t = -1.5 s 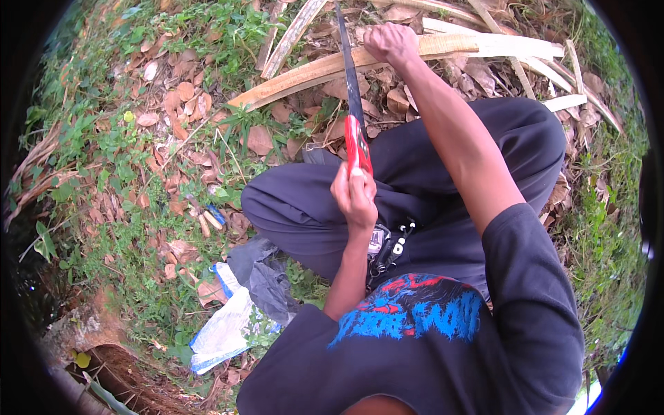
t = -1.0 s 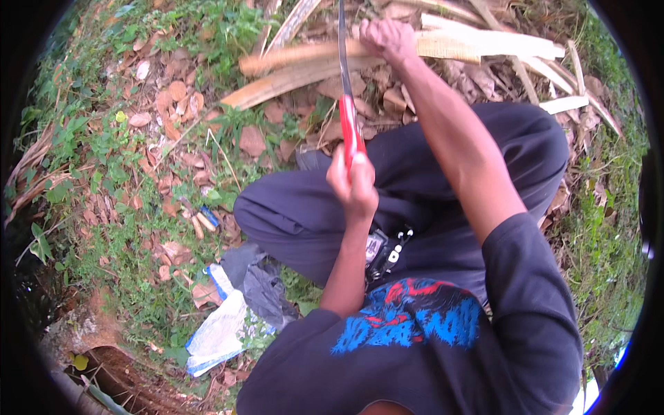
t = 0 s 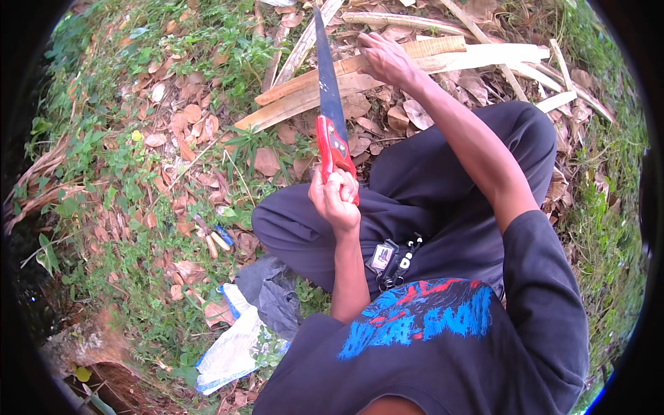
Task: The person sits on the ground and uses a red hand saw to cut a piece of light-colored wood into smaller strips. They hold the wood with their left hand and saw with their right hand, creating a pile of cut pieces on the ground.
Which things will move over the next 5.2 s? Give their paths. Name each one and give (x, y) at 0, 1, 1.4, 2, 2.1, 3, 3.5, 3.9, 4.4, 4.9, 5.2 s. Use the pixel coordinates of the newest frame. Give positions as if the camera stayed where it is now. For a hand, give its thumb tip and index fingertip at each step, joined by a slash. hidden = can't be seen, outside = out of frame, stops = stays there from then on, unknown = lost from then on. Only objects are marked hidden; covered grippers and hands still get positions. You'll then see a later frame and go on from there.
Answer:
red-handled hand saw: (331, 107) (328, 88) (323, 86) (312, 89) (308, 91) (340, 93) (339, 118) (342, 124) (345, 102) (351, 127) (344, 117)
pale wood strip with brown bark side: (358, 63) (359, 70) (357, 70) (362, 63) (362, 73) (365, 73) (362, 75) stops
left hand: (335, 173)/(339, 183) (317, 145)/(323, 152) (312, 140)/(318, 148) (307, 148)/(311, 156) (306, 151)/(311, 159) (328, 145)/(339, 156) (327, 169)/(338, 183) (332, 176)/(342, 194) (338, 164)/(349, 176) (339, 186)/(356, 192) (330, 164)/(345, 173)
right hand: (361, 70)/(368, 54) (366, 51)/(378, 65) (366, 75)/(367, 53) (376, 74)/(375, 53) (377, 81)/(374, 58) (364, 55)/(375, 66) stops

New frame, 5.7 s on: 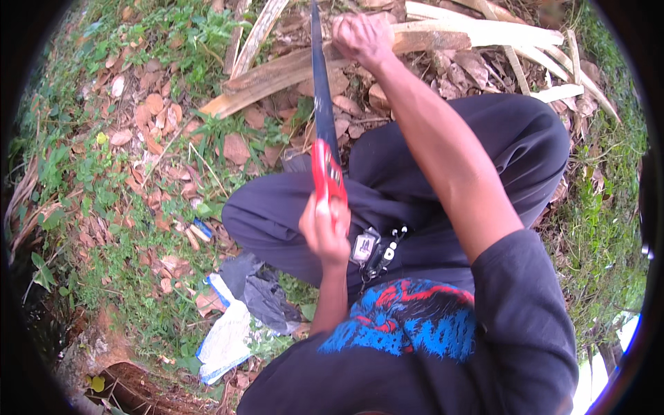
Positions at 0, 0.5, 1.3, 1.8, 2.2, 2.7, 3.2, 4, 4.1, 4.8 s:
red-handled hand saw: (325, 124) (316, 83) (314, 111) (311, 105) (314, 113) (313, 116) (308, 115) (312, 59) (316, 73) (322, 100)
left hand: (320, 180)/(334, 184) (307, 161)/(322, 152) (320, 186)/(325, 181) (312, 177)/(315, 175) (324, 192)/(322, 192) (318, 186)/(324, 187) (283, 191)/(306, 179) (307, 113)/(320, 128) (308, 134)/(322, 149) (309, 155)/(326, 166)

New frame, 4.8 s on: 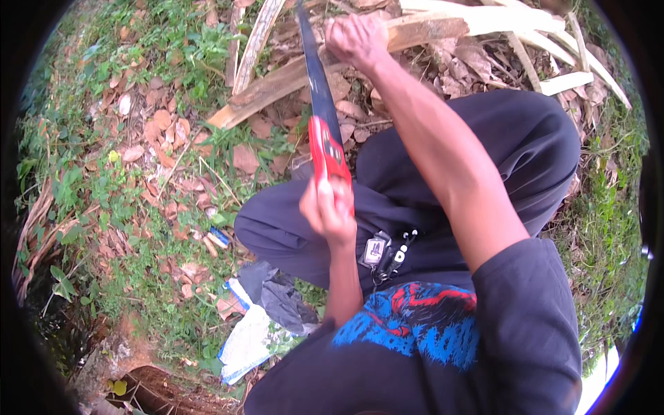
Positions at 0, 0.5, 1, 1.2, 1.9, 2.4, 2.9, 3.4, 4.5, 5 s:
red-handled hand saw: (324, 109) (322, 103) (310, 66) (311, 82) (319, 86) (319, 106) (310, 57) (333, 124) (240, 91) (147, 157)
pale wood strip with brown bark side: (341, 51) (342, 48) (336, 48) (337, 53) (337, 50) (342, 52) (338, 47) (341, 50) (318, 28) (335, 25)
left hand: (314, 165)/(332, 175) (314, 158)/(334, 169) (306, 126)/(326, 140) (309, 136)/(326, 142) (317, 135)/(331, 143) (314, 173)/(330, 181) (310, 124)/(329, 131) (337, 184)/(352, 188) (253, 92)/(268, 117) (166, 202)/(182, 178)
right hand: (335, 29)/(345, 40) (333, 32)/(342, 41) (329, 31)/(339, 40) (327, 29)/(338, 38) (333, 22)/(343, 32) (330, 31)/(340, 43) (330, 32)/(339, 38) (330, 30)/(341, 30) (350, 42)/(335, 9) (352, 34)/(351, 10)

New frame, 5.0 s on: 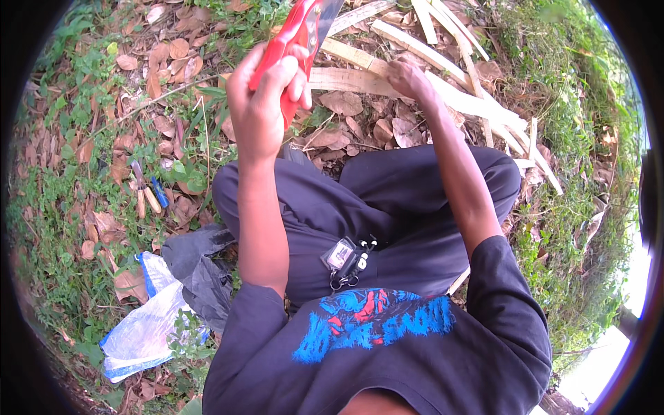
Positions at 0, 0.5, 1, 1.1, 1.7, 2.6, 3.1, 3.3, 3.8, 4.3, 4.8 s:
red-handled hand saw: (320, 15) (345, 56) (360, 70) (362, 70) (370, 75) (368, 97) (366, 75) (355, 79) (363, 98) (364, 111) (366, 114)
pale wood strip with brown bark side: (373, 64) (369, 71) (369, 77) (370, 77) (368, 76) (370, 79) (375, 75) (382, 73) (375, 72) (366, 74) (370, 76)
left hand: (283, 53)/(303, 54) (318, 107)/(328, 105) (341, 111)/(350, 113) (344, 111)/(352, 113) (355, 118)/(362, 127) (354, 137)/(364, 139) (345, 117)/(354, 109) (337, 133)/(347, 127) (342, 151)/(349, 152) (349, 169)/(355, 172) (351, 166)/(358, 167)
right hand: (382, 76)/(390, 61) (386, 85)/(386, 65) (376, 60)/(386, 64) (376, 68)/(382, 61) (380, 61)/(383, 72) (377, 56)/(379, 69) (380, 55)/(378, 73) (385, 51)/(381, 69) (396, 56)/(397, 63) (384, 65)/(387, 71) (389, 65)/(390, 73)

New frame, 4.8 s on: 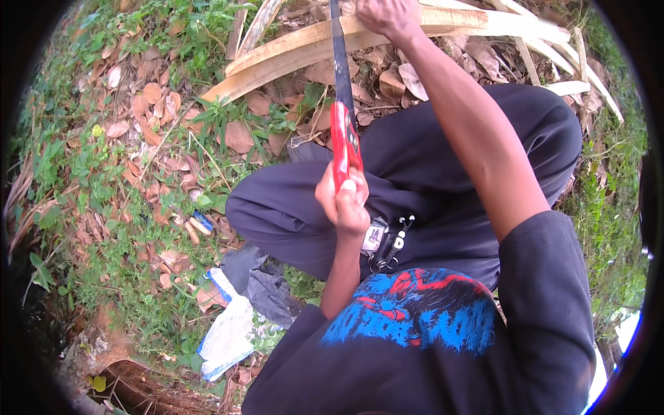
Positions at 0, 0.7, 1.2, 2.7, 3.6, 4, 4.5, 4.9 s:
red-handled hand saw: (343, 95) (350, 93) (333, 29) (315, 65) (161, 100) (174, 87) (242, 87) (318, 48)
pale wood strip with brown bark side: (352, 24) (360, 29) (352, 23) (359, 27) (328, 41) (330, 30) (341, 25) (345, 24)
left hand: (344, 170)/(355, 166) (352, 152)/(362, 129) (344, 95)/(352, 81) (246, 129)/(282, 135) (154, 158)/(177, 144) (173, 144)/(194, 133) (275, 179)/(284, 161) (325, 132)/(335, 126)
right hand: (368, 3)/(374, 11) (366, 7)/(375, 15) (364, 1)/(370, 7) (356, 2)/(368, 9) (364, 39)/(367, 17) (355, 2)/(376, 8) (352, 5)/outside (363, 7)/outside

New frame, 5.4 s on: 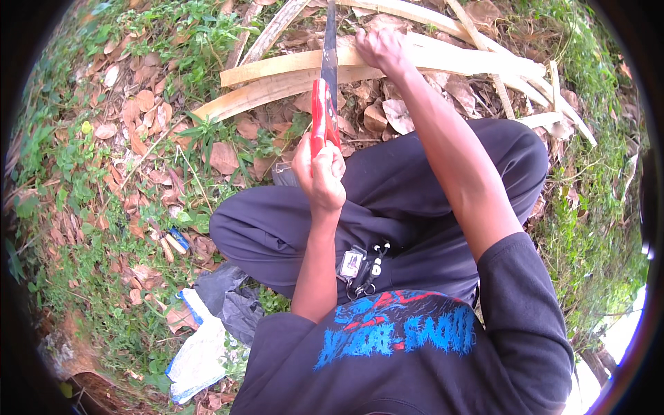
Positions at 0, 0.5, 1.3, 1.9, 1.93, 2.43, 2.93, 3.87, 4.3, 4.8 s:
red-handled hand saw: (328, 78) (322, 96) (331, 133) (324, 126) (324, 127) (314, 123) (282, 109) (324, 124) (320, 124) (335, 140)
left hand: (324, 149)/(333, 150) (321, 172)/(329, 168) (328, 213)/(336, 216) (312, 211)/(321, 212) (313, 212)/(322, 212) (286, 176)/(298, 190) (237, 103)/(252, 121) (311, 180)/(324, 195) (305, 187)/(314, 198) (322, 214)/(332, 222)
right hand: (361, 38)/(366, 38) (361, 38)/(367, 33) (353, 37)/(361, 42) (354, 32)/(367, 36) (357, 32)/(371, 35) (515, 67)/(514, 57) (603, 301)/(608, 277) (373, 54)/(368, 37) (377, 48)/(359, 30) (356, 36)/(372, 40)

